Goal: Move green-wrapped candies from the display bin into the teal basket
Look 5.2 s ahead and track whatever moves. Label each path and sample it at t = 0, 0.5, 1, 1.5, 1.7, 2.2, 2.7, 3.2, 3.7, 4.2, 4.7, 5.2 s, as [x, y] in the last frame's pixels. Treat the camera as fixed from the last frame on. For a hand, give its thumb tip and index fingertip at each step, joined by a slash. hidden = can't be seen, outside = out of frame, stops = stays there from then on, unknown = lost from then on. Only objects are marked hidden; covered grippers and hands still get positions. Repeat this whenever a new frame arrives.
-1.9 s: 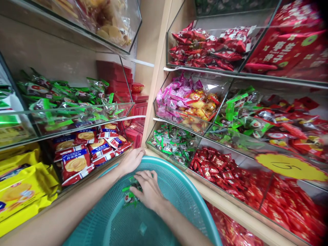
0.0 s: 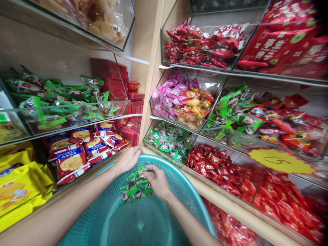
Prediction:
green-wrapped candy: hidden hidden hidden hidden [163, 143] [163, 144] [138, 174] [136, 177] hidden hidden hidden hidden
green-wrapped candy: hidden hidden hidden hidden hidden hidden hidden hidden hidden hidden [166, 148] [139, 170]
right hand: [145, 172]/[144, 168] [149, 167]/[146, 165] [161, 156]/[164, 153] [158, 155]/[162, 149] [159, 155]/[163, 147] [165, 154]/[166, 143] [142, 173]/[139, 170] [140, 174]/[134, 170] [157, 158]/[153, 153] [158, 151]/[165, 148] [162, 154]/[165, 146] [140, 180]/[141, 174]

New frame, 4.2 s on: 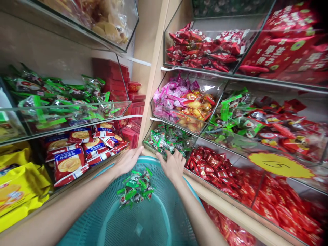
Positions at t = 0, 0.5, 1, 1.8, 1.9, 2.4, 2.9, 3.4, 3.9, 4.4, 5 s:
green-wrapped candy: hidden [166, 150] [139, 172] hidden hidden hidden hidden hidden hidden hidden hidden
green-wrapped candy: hidden hidden hidden hidden hidden hidden [161, 148] [129, 181] hidden hidden hidden
right hand: [158, 153]/[164, 150] [161, 155]/[165, 148] [139, 182]/[141, 176] [161, 157]/[164, 154] [164, 156]/[168, 155] [162, 156]/[169, 158] [158, 162]/[159, 157] [126, 204]/[128, 191] outside/[106, 222] [140, 236]/[134, 219] [105, 237]/[110, 208]

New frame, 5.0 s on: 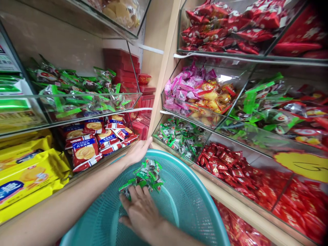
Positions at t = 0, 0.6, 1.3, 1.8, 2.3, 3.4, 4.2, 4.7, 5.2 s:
green-wrapped candy: hidden hidden hidden [182, 143] [169, 143] [126, 186] hidden hidden hidden
green-wrapped candy: hidden hidden hidden hidden hidden hidden hidden [173, 144] [138, 174]
left hand: [152, 138]/[153, 151] [152, 138]/[153, 151] [151, 139]/[153, 150] [152, 139]/[153, 150] [152, 138]/[153, 151] [148, 135]/[153, 150] [150, 136]/[153, 150] [150, 136]/[153, 151] [146, 132]/[153, 149]
right hand: [117, 220]/[121, 194] [163, 156]/[167, 151] [170, 153]/[179, 150] [173, 152]/[178, 144] [164, 158]/[165, 148] [123, 209]/[128, 193] [167, 147]/[170, 148] [171, 149]/[172, 145] [140, 179]/[135, 170]

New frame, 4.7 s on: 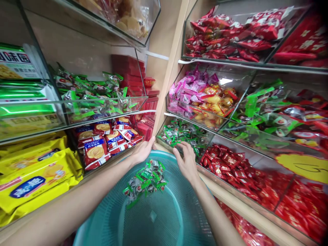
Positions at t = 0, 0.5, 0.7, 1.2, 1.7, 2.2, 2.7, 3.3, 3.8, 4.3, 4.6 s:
teal plastic basket: [152, 204] [153, 203] [153, 204] [152, 202] [153, 199] [153, 198] [154, 199] [155, 197] stops
green-wrapped candy: [177, 145] [144, 174] [136, 179] [137, 177] hidden hidden hidden hidden hidden hidden hidden
green-wrapped candy: hidden hidden hidden hidden hidden hidden hidden [156, 161] [142, 167] hidden hidden
right hand: [176, 150]/[176, 146] [146, 178]/[141, 169] [142, 187]/[135, 173] [140, 181]/[137, 172] [177, 150]/[179, 149] [177, 154]/[179, 150] [177, 154]/[180, 147] [157, 168]/[154, 161] [133, 192]/[138, 170] [133, 189]/[136, 173] [169, 155]/[172, 144]

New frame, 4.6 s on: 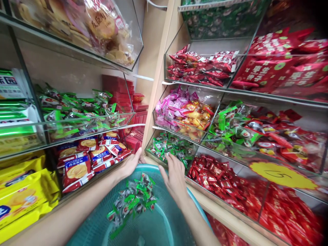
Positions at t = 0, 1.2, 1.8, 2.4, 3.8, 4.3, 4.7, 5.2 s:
teal plastic basket: [141, 216] [140, 221] [140, 221] [140, 222] [139, 224] stops
green-wrapped candy: hidden [169, 159] [136, 178] [133, 181] hidden hidden hidden hidden
right hand: [157, 169]/[160, 158] [164, 165]/[168, 161] [140, 184]/[137, 184] [134, 189]/[133, 177] [170, 173]/[175, 167] [169, 169]/[168, 165] [167, 166]/[169, 167] [167, 167]/[168, 164]

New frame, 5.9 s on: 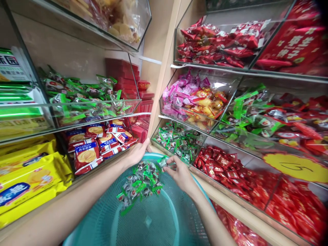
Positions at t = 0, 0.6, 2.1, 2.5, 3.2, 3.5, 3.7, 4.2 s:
green-wrapped candy: [162, 163] [165, 178] [163, 182] stops
green-wrapped candy: hidden hidden hidden [177, 150] [167, 167] [164, 173] [163, 173] [162, 171]
right hand: [165, 166]/[168, 164] [171, 183]/[167, 178] [178, 152]/[182, 147] [175, 155]/[176, 144] [171, 163]/[167, 164] [168, 169]/[163, 169] stops

